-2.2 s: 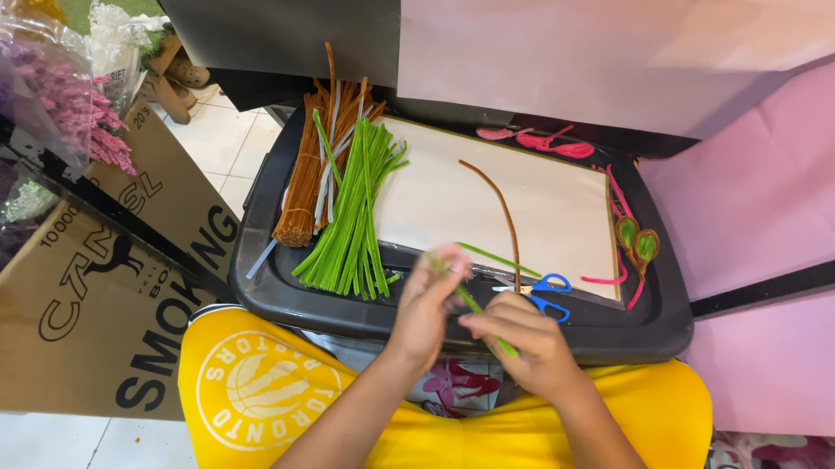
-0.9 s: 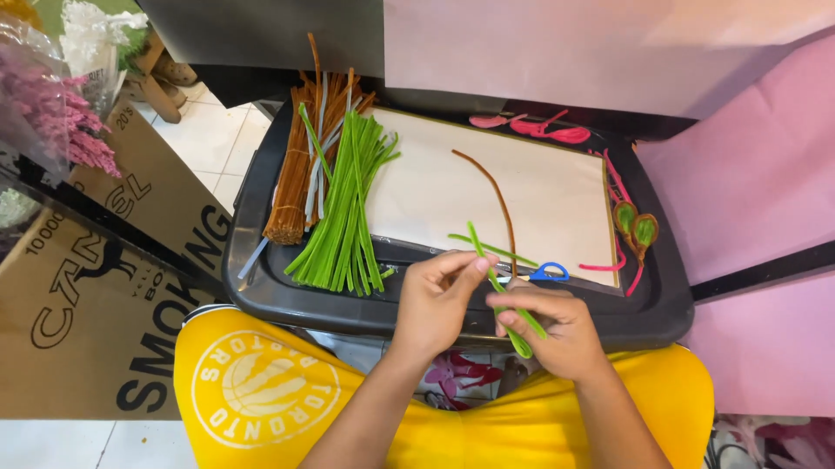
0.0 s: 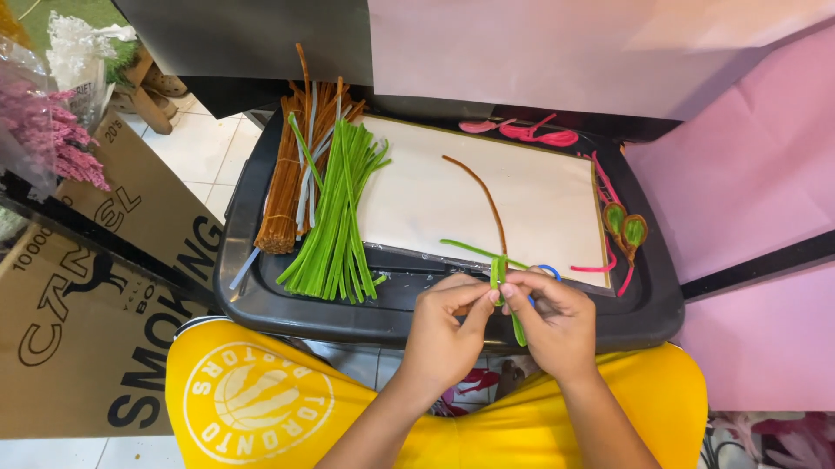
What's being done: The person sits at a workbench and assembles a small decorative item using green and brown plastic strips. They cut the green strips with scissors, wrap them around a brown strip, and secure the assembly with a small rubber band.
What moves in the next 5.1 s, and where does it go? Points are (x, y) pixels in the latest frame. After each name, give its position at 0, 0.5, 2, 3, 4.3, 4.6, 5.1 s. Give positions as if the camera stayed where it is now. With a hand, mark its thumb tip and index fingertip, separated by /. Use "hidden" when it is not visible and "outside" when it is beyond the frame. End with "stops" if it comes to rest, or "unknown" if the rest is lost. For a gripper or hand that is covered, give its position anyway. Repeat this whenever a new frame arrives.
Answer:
folded green pipe cleaner: (498, 274) (487, 276) (513, 327) (507, 345) (530, 313) (532, 317) (475, 284)
folded green pipe cleaner: (518, 330) (515, 334) (561, 340) (563, 350) (588, 342) (587, 343) (533, 312)
left hand: (496, 292)/(510, 299) (494, 291)/(508, 293) (526, 317)/(533, 326) (526, 328)/(533, 339) (515, 317)/(504, 342) (518, 329)/(501, 350) (480, 296)/(486, 295)
right hand: (507, 290)/(505, 281) (498, 295)/(494, 284) (522, 304)/(513, 298) (524, 321)/(515, 314) (552, 300)/(553, 306) (550, 301)/(551, 309) (505, 290)/(496, 276)

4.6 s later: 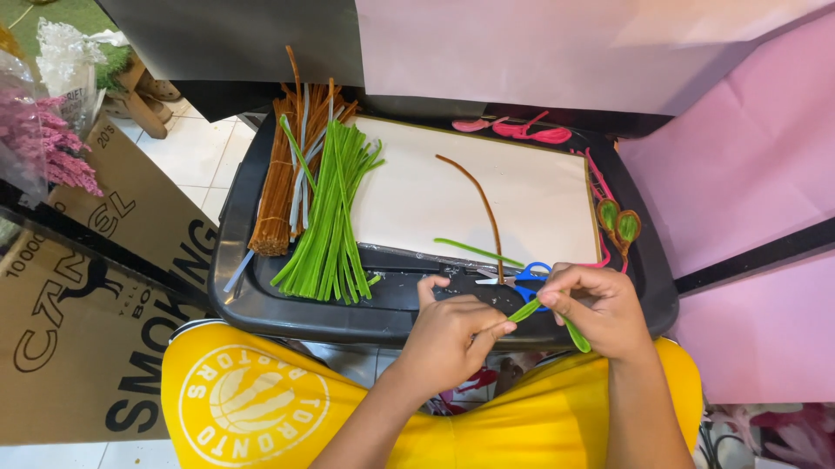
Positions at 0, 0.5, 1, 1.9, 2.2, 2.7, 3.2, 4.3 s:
folded green pipe cleaner: (524, 311) (468, 280) (437, 257) (418, 258) (420, 257) (429, 266) (440, 271) (381, 267)
folded green pipe cleaner: (578, 336) (527, 308) (507, 292) stops
brown pipe cleaner: (487, 203) (487, 203) (516, 217) (500, 247) (524, 285) (475, 308) (454, 253) (438, 269)
short straight green pipe cleaner: (478, 251) (478, 251) (481, 215) (471, 235) stops
left hand: (510, 324)/(494, 345) (473, 292)/(479, 291) (439, 267)/(448, 275) (441, 265)/(435, 283) (451, 256)/(451, 272) (443, 269)/(432, 291) (465, 280)/(453, 295) (437, 259)/(405, 287)
right hand: (542, 295)/(543, 303) (499, 286)/(489, 272) (510, 224)/(503, 224) (511, 254)/(494, 245) (545, 280)/(546, 280) (474, 262)/(466, 262) (464, 267)/(458, 259) (453, 282)/(440, 276)

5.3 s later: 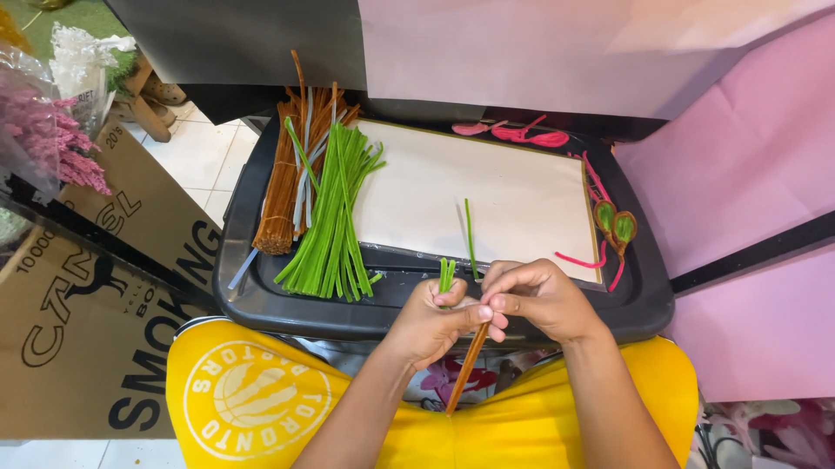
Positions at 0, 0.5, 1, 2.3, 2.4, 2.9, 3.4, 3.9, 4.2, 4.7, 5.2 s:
folded green pipe cleaner: (446, 276) (489, 301) (482, 304) (504, 319) (492, 304) (401, 274) (411, 286) (407, 281) (380, 266) (338, 255) (316, 250)
brown pipe cleaner: (471, 354) (517, 280) (523, 276) (516, 274) (520, 275) (487, 306) (499, 327) (494, 319) (463, 307) (423, 285) (411, 282)
left hand: (496, 312)/(446, 307) (505, 309)/(506, 334) (503, 304)/(498, 328) (514, 321)/(515, 334) (516, 319)/(500, 328) (464, 276)/(419, 292) (484, 286)/(431, 311) (475, 286)/(423, 301) (439, 270)/(398, 289) (393, 251)/(358, 276) (375, 246)/(337, 274)
right hand: (490, 302)/(483, 297) (534, 242)/(534, 245) (562, 232)/(548, 222) (521, 242)/(512, 238) (521, 244)/(515, 243) (472, 286)/(472, 276) (481, 292)/(483, 298) (480, 290)/(481, 295) (453, 293)/(454, 312) (458, 311)/(464, 341) (447, 320)/(458, 345)

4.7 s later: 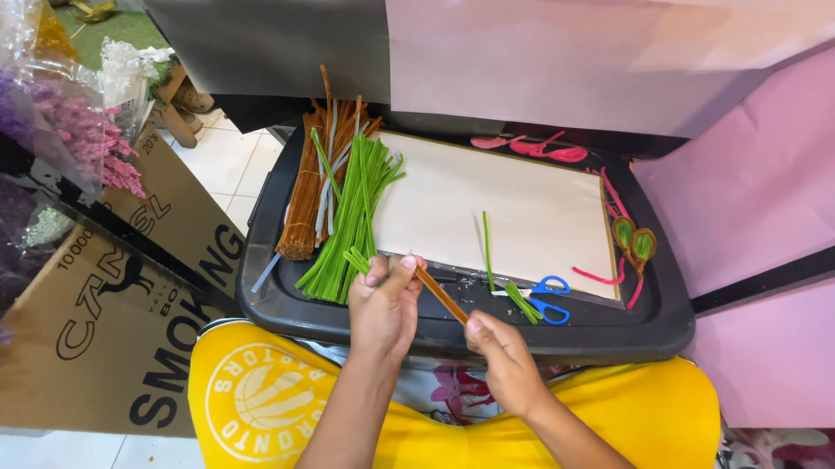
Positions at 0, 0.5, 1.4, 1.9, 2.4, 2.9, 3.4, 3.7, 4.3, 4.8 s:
folded green pipe cleaner: (359, 262) (338, 257) (422, 271) (500, 300) (505, 294) (485, 316) (482, 304) (487, 297) (468, 315) (501, 333)
brown pipe cleaner: (441, 294) (429, 291) (479, 334) (492, 356) (487, 345) (464, 312) (466, 309) (470, 311) (447, 288) (453, 291)
left hand: (412, 260)/(377, 283) (396, 254)/(358, 281) (478, 285)/(431, 299) (511, 320)/(501, 314) (479, 288)/(472, 271) (435, 265)/(432, 258) (438, 265)/(433, 260) (439, 265)/(436, 261) (413, 255)/(405, 257) (410, 253)/(400, 254)
right hand: (474, 321)/(479, 352) (464, 330)/(474, 356) (505, 281)/(496, 277) (516, 304)/(512, 300) (516, 305)/(504, 294) (490, 336)/(489, 326) (484, 318)/(484, 316) (488, 309)/(488, 307) (475, 327)/(466, 330) (466, 350)/(461, 309)

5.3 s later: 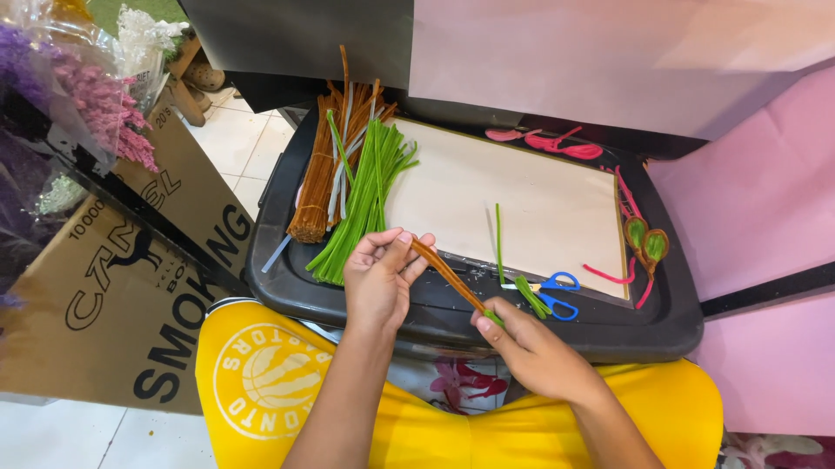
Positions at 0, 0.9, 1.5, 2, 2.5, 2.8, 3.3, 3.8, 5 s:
folded green pipe cleaner: (494, 318) (481, 324) (473, 327) (462, 346) (485, 324) (488, 336) (497, 349) (495, 331) (497, 346)
folded green pipe cleaner: (531, 297) (531, 297) (539, 290) (522, 301) (537, 306) (524, 307) (526, 305) (522, 294) (483, 329)
brown pipe cleaner: (449, 275) (433, 257) (440, 246) (474, 247) (450, 247) (464, 242) (491, 268) (478, 265) (463, 267)
left hand: (406, 237)/(398, 236) (488, 273)/(496, 266) (471, 281)/(481, 272) (498, 292)/(497, 286) (460, 267)/(481, 252) (481, 274)/(492, 252) (495, 284)/(507, 264) (507, 283)/(511, 269) (486, 291)/(486, 285)
right hand: (479, 318)/(479, 334) (492, 300)/(495, 317) (534, 293)/(527, 283) (509, 295)/(503, 288) (514, 297)/(508, 287) (499, 300)/(491, 301) (502, 306)/(506, 300) (510, 291)/(514, 276) (491, 315)/(487, 319)

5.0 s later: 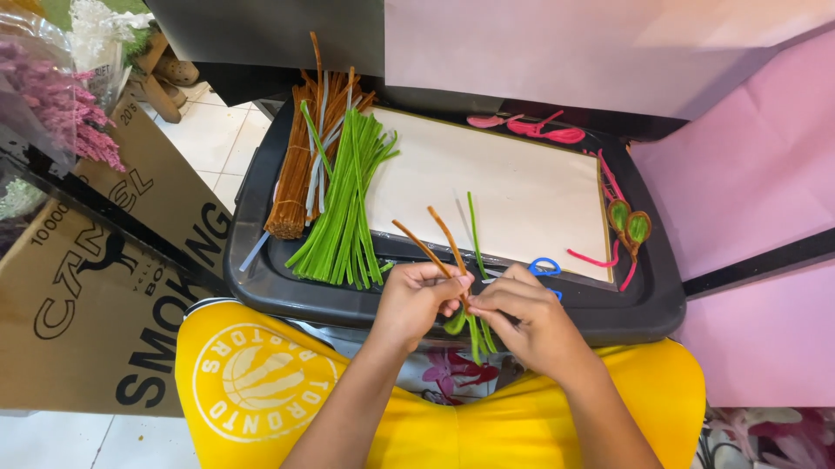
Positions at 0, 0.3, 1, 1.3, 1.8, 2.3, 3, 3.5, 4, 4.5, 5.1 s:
folded green pipe cleaner: (480, 336) (492, 331) (480, 342) (475, 347) (467, 355) (464, 349) (438, 334) (487, 300) (481, 312) (495, 317) (490, 315)
folded green pipe cleaner: (457, 322) (472, 321) (470, 337) (469, 344) (467, 355) (464, 349) (438, 334) (487, 300) (481, 312) (495, 317) (490, 315)
brown pipe cleaner: (444, 258) (443, 255) (441, 249) (442, 253) (419, 273) (410, 279) (413, 306) (457, 254) (465, 312) (468, 311) (462, 308)
left hand: (469, 282)/(469, 275) (474, 275)/(472, 269) (466, 270)/(468, 266) (449, 256)/(457, 279) (408, 241)/(415, 271) (382, 232)/(398, 272) (360, 222)/(372, 260) (434, 264)/(436, 253) (468, 310)/(462, 323) (489, 318)/(484, 331) (475, 316)/(474, 329)
right hand: (472, 305)/(468, 310) (481, 302)/(478, 296) (476, 291)/(473, 322) (478, 299)/(478, 328) (459, 311)/(460, 338) (450, 319)/(457, 349) (449, 336)/(448, 364) (495, 306)/(484, 320) (493, 318)/(487, 308) (499, 322)/(511, 340) (492, 324)/(492, 313)

